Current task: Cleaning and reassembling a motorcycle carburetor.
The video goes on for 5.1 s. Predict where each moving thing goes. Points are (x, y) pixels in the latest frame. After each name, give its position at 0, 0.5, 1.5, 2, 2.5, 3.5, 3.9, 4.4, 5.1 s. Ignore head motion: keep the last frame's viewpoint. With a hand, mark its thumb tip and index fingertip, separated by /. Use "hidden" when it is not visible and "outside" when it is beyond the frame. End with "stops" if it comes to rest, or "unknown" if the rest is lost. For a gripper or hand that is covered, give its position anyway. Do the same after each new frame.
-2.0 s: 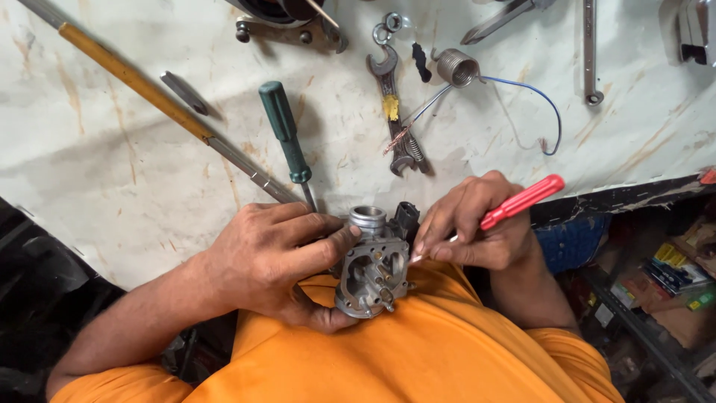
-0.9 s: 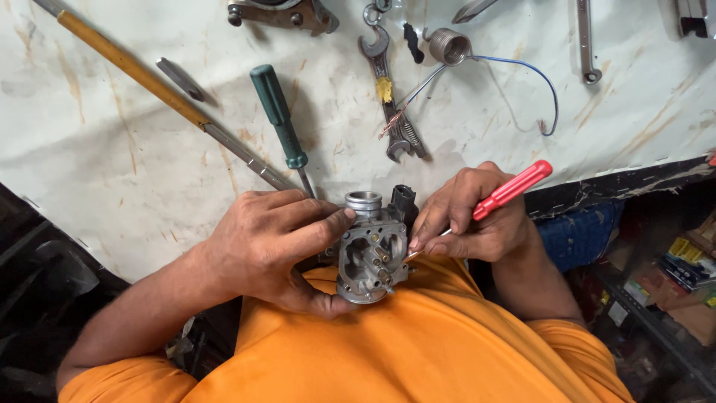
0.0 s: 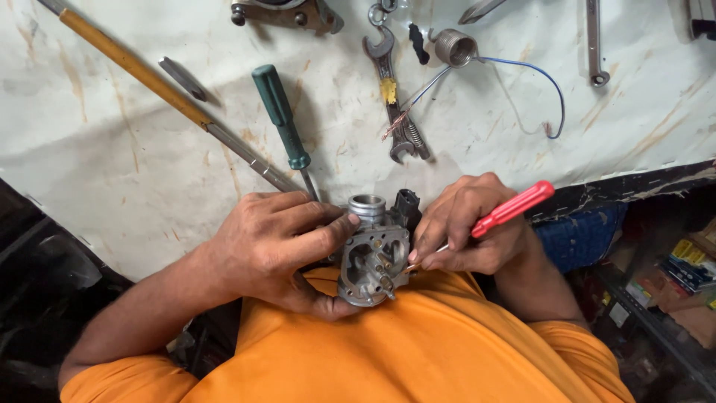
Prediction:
red-handled screwdriver: (484, 225) (489, 224) (485, 242) (490, 235) (488, 243) (484, 253) (476, 260) (492, 235) (488, 236)
right hand: (429, 265)/(462, 239) (432, 261)/(468, 238) (426, 273)/(465, 254) (432, 268)/(466, 247) (426, 270)/(460, 253) (420, 281)/(460, 261) (417, 288)/(454, 269) (435, 264)/(472, 244) (438, 271)/(469, 246)

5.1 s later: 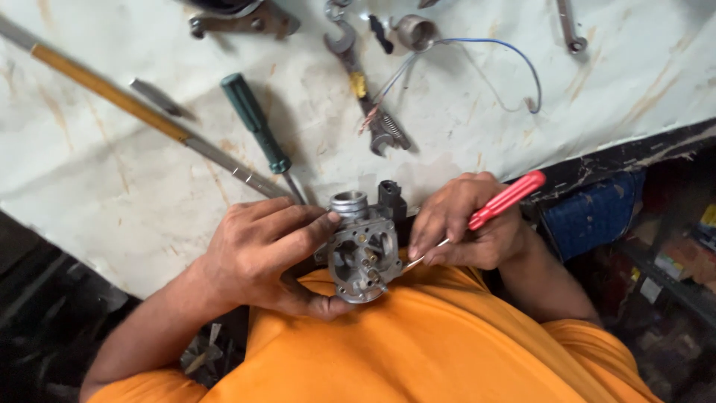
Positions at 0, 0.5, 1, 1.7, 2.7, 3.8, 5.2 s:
grey metal carburetor body: (362, 250) (364, 251) (361, 251) (351, 257) stops
red-handled screwdriver: (478, 219) (474, 216) (473, 212) (469, 208) (469, 200) (468, 202) (470, 196)
left hand: (348, 295)/(331, 220) (353, 298)/(331, 220) (348, 298)/(328, 222) (337, 299)/(319, 228) (333, 307)/(320, 232) stops
right hand: (430, 260)/(459, 232) (431, 259)/(461, 229) (428, 258)/(455, 226) (425, 248)/(450, 219) (423, 234)/(452, 209) (422, 237)/(452, 210) (425, 223)/(455, 199)

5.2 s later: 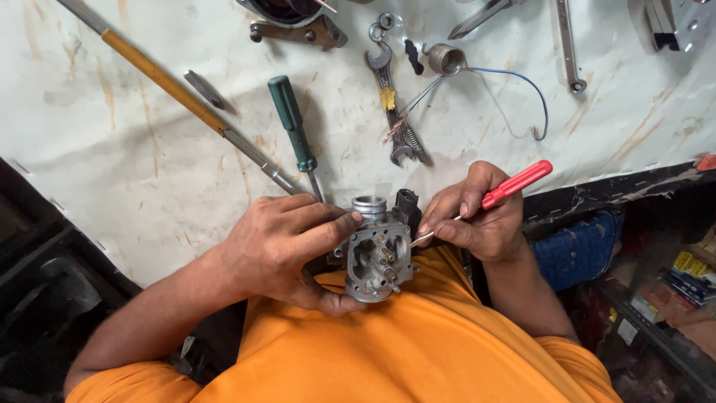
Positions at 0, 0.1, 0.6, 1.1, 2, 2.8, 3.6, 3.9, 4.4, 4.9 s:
right hand: (442, 225)/(471, 205) (443, 222)/(470, 202) (443, 223)/(471, 201) (441, 217)/(469, 200) (439, 213)/(466, 194) stops

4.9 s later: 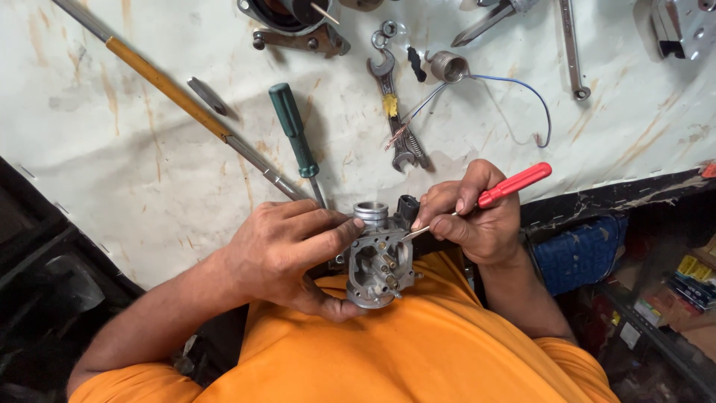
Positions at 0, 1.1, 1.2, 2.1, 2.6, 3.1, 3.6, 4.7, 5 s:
grey metal carburetor body: (379, 257) (379, 257) (379, 258) (379, 261) (378, 262) (377, 262) (374, 260) (363, 260) (365, 262)
red-handled screwdriver: (482, 201) (480, 207) (481, 203) (480, 207) (478, 209) (475, 212) (496, 212) (450, 204) (451, 203)
left hand: (357, 303)/(355, 226) (361, 302)/(354, 231) (360, 300)/(353, 230) (357, 306)/(356, 231) (356, 304)/(355, 233) (353, 307)/(355, 234) (354, 309)/(345, 227) (336, 294)/(356, 234) (336, 294)/(357, 236)
right hand: (437, 222)/(467, 202) (435, 227)/(463, 206) (438, 222)/(466, 202) (436, 227)/(465, 205) (434, 228)/(462, 207) (431, 229)/(460, 210) (456, 233)/(481, 209) (397, 240)/(433, 211) (401, 240)/(437, 214)

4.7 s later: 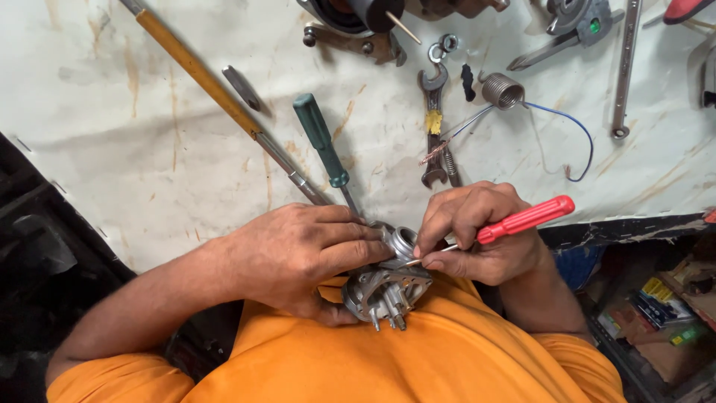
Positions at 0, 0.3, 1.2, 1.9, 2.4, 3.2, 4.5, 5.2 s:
grey metal carburetor body: (388, 280) (389, 280) (385, 283) (385, 284) (385, 285) (387, 286) (374, 292) (373, 291)
red-handled screwdriver: (490, 233) (490, 231) (487, 235) (485, 235) (486, 233) (489, 240) (466, 210) (467, 213)
left hand: (355, 312)/(384, 252) (353, 311)/(384, 253) (348, 314)/(384, 256) (346, 316)/(386, 257) (345, 316)/(385, 257) (340, 316)/(387, 258) (338, 333)/(371, 257) (338, 333)/(373, 257)
right hand: (427, 263)/(471, 238) (431, 263)/(474, 240) (426, 264)/(470, 247) (427, 261)/(466, 246) (426, 261)/(466, 244) (430, 274)/(472, 251) (418, 235)/(452, 212) (418, 240)/(451, 213)

